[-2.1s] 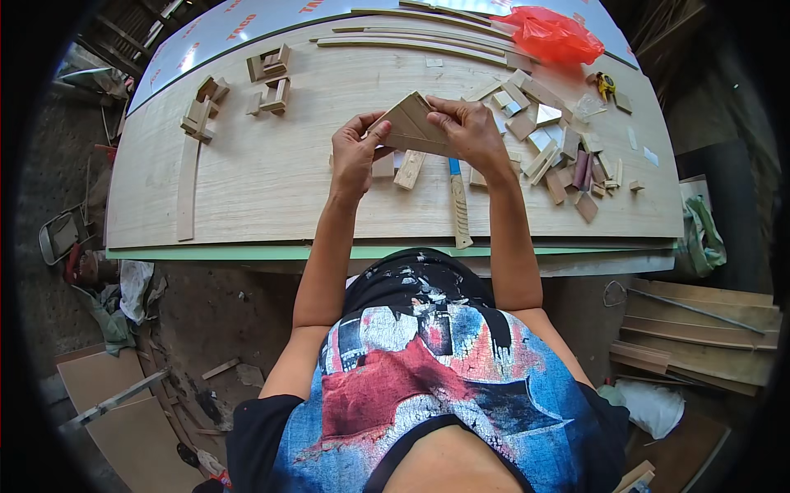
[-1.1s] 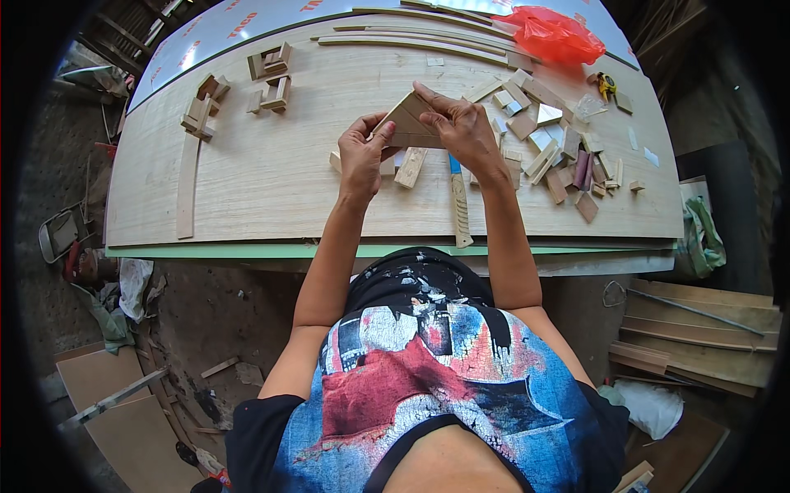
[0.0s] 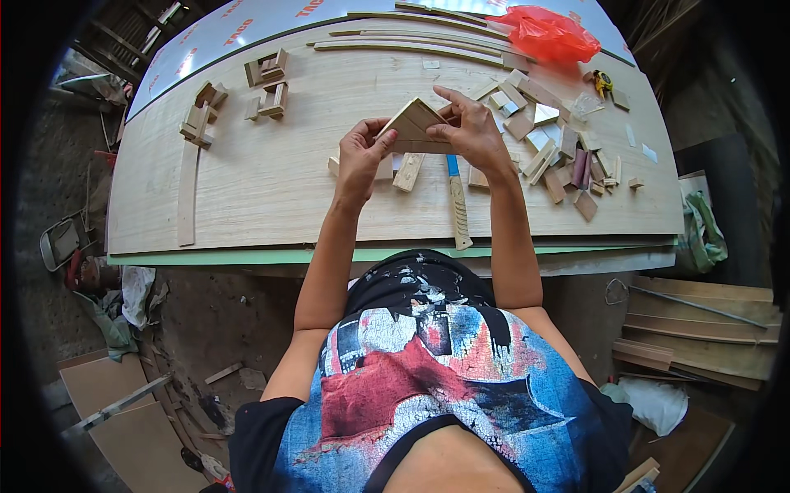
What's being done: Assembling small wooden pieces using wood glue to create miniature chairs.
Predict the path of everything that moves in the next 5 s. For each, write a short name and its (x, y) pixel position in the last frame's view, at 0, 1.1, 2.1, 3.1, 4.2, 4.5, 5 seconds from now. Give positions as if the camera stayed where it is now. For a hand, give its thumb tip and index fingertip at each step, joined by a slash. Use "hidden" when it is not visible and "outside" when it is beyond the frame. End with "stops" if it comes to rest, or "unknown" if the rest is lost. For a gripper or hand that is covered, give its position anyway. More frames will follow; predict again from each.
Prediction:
triangular wooden panel assembly: (415, 129) (406, 148) (403, 150) (403, 151) (398, 158) (391, 157) (359, 170)
left hand: (391, 128)/(390, 119) (401, 129)/(386, 103) (396, 131)/(383, 110) (394, 133)/(381, 112) unknown
right hand: (430, 131)/(437, 91) (426, 144)/(417, 106) (424, 143)/(421, 104) (419, 151)/(420, 109) (410, 153)/(423, 129) (401, 154)/(418, 129) (379, 163)/(387, 139)

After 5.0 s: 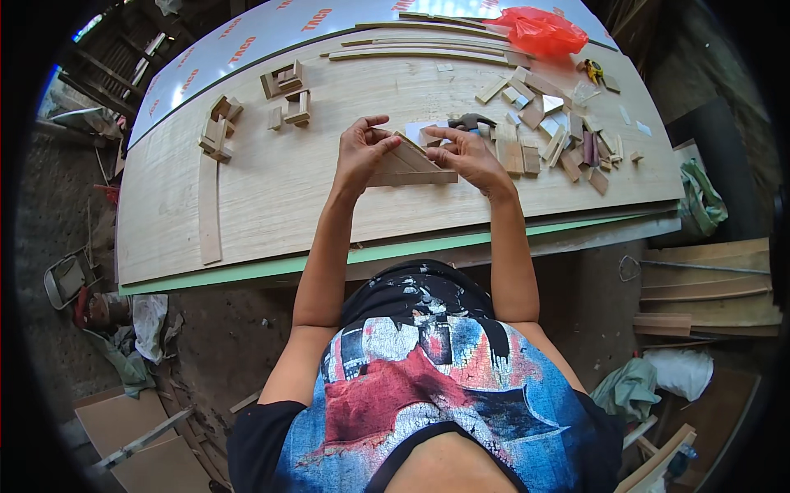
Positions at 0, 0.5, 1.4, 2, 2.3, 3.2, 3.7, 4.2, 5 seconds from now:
triangular wooden panel assembly: (406, 164) (411, 167) (399, 133) (401, 134) (400, 132) (401, 130) (384, 125) stops
left hand: (397, 138)/(387, 119) (413, 137)/(409, 118) (394, 136)/(398, 134) (399, 140)/(401, 136) (393, 137)/(398, 137) (392, 135)/(398, 135) (380, 126)/(386, 128) stops
right hand: (428, 155)/(428, 134) (423, 156)/(427, 139) (418, 127)/(419, 124) (421, 127)/(428, 123) (422, 123)/(427, 120) (428, 122)/(434, 112) (415, 127)/(404, 112) (412, 131)/(400, 104) (413, 133)/(402, 108)

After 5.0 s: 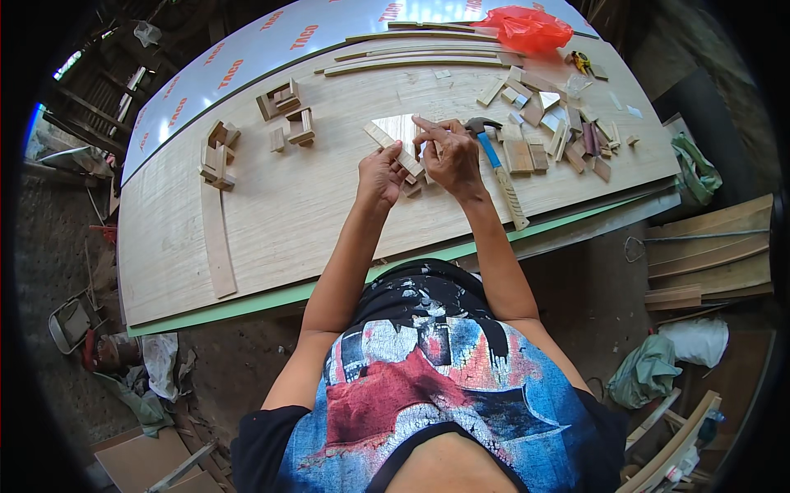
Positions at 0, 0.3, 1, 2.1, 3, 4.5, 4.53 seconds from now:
triangular wooden panel assembly: (396, 136) (402, 138) (415, 140) (415, 145) stops
left hand: (397, 141)/(398, 140) (401, 145)/(403, 141) (415, 153)/(415, 144) (417, 156)/(416, 149) (416, 155)/(420, 151) (421, 159)/(419, 152) (422, 159)/(419, 152)
right hand: (432, 142)/(418, 117) (436, 127)/(446, 114) (433, 131)/(448, 117) (437, 130)/(451, 119) (451, 125)/(457, 108) (434, 146)/(448, 127) (434, 146)/(448, 127)

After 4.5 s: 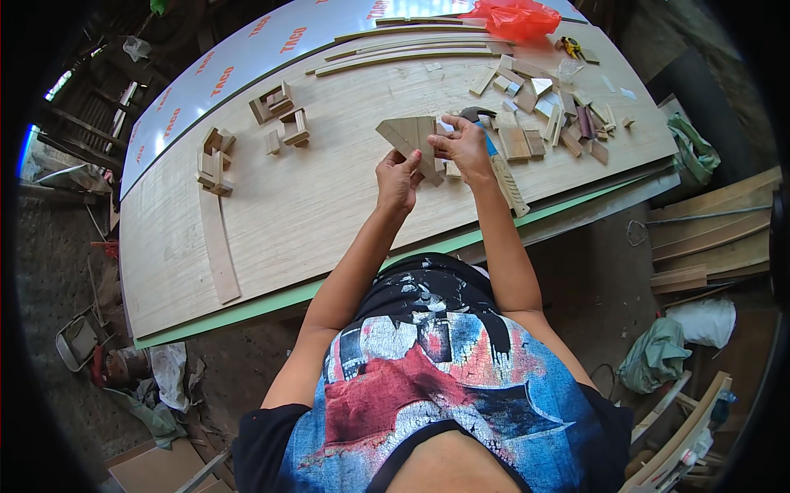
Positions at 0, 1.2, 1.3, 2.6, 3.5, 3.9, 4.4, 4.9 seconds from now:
triangular wooden panel assembly: (413, 139) (439, 156) (446, 155) (511, 114) (530, 114) (530, 117) stops
left hand: (417, 151)/(415, 144) (442, 165)/(438, 154) (448, 166)/(445, 158) (500, 102)/(479, 71) (522, 106)/(520, 87) (521, 108)/(519, 90) (515, 111)/(513, 94) (516, 107)/(517, 84)
right hand: (429, 137)/(442, 118) (455, 137)/(469, 125) (458, 137)/(474, 123) (528, 124)/(514, 89) (545, 123)/(537, 96) (544, 125)/(535, 102) stops

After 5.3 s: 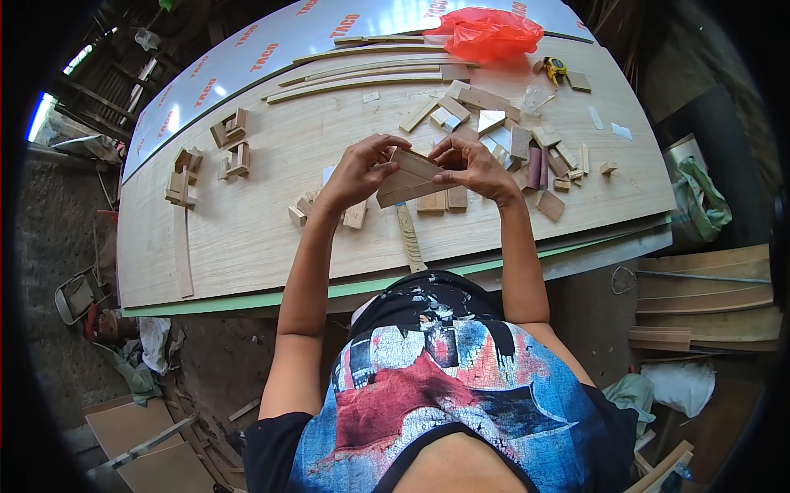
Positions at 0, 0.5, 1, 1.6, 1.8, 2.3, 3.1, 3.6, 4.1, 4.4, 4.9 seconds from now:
triangular wooden panel assembly: (411, 180) (407, 183) (406, 186) (407, 185) (406, 185) (405, 177) (404, 179) (405, 176) (406, 185) (410, 188) (397, 195)
left hand: (398, 169)/(409, 147) (395, 174)/(403, 154) (394, 178)/(403, 158) (394, 174)/(407, 156) (392, 176)/(405, 159) (392, 167)/(392, 140) (390, 169)/(391, 155) (391, 168)/(391, 152) (393, 174)/(401, 152) (396, 178)/(399, 147) (386, 185)/(393, 157)
right hand: (434, 182)/(433, 160) (430, 186)/(428, 166) (428, 188)/(427, 170) (429, 187)/(423, 165) (428, 187)/(421, 167) (427, 182)/(423, 158) (427, 184)/(415, 160) (427, 184)/(417, 154) (427, 189)/(424, 171) (431, 190)/(428, 163) (417, 188)/(416, 179)

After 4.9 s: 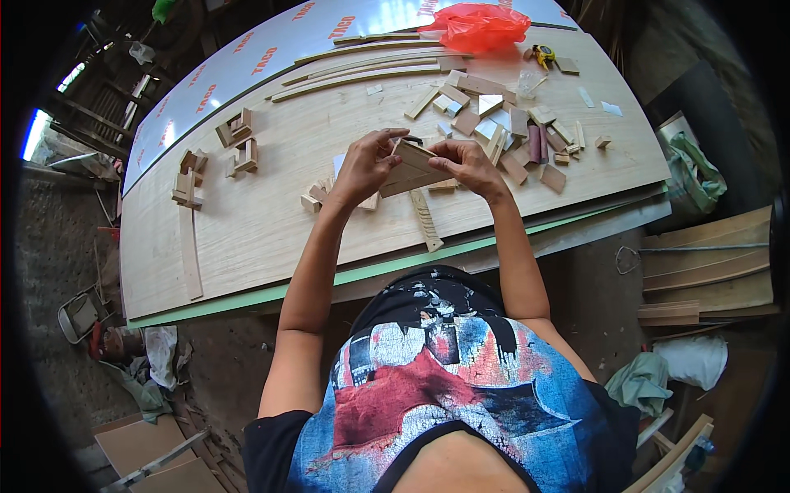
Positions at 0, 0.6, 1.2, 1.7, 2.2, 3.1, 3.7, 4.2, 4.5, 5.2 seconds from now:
triangular wooden panel assembly: (411, 170) (390, 185) (403, 185) (442, 184) (465, 192) stops
short thin wooden stick: (499, 149) (499, 149) (499, 149) (499, 149) (502, 150) (502, 175) (499, 178) (504, 176) (499, 175) (498, 179)
left hand: (400, 161)/(405, 135) (379, 176)/(388, 153) (387, 178)/(394, 151) (430, 179)/(432, 153) (449, 187)/(453, 166) (453, 193)/(455, 172) (445, 200)/(446, 173) (442, 193)/(445, 173) (441, 192)/(444, 173) (454, 196)/(455, 164)
right hand: (429, 162)/(427, 156) (407, 178)/(406, 168) (477, 166)/(481, 161) (492, 166)/(498, 167) (494, 166)/(498, 162) (487, 185)/(493, 181) (489, 188)/(493, 179) (493, 183)/(497, 178) (489, 185)/(495, 179) (487, 188)/(493, 179)

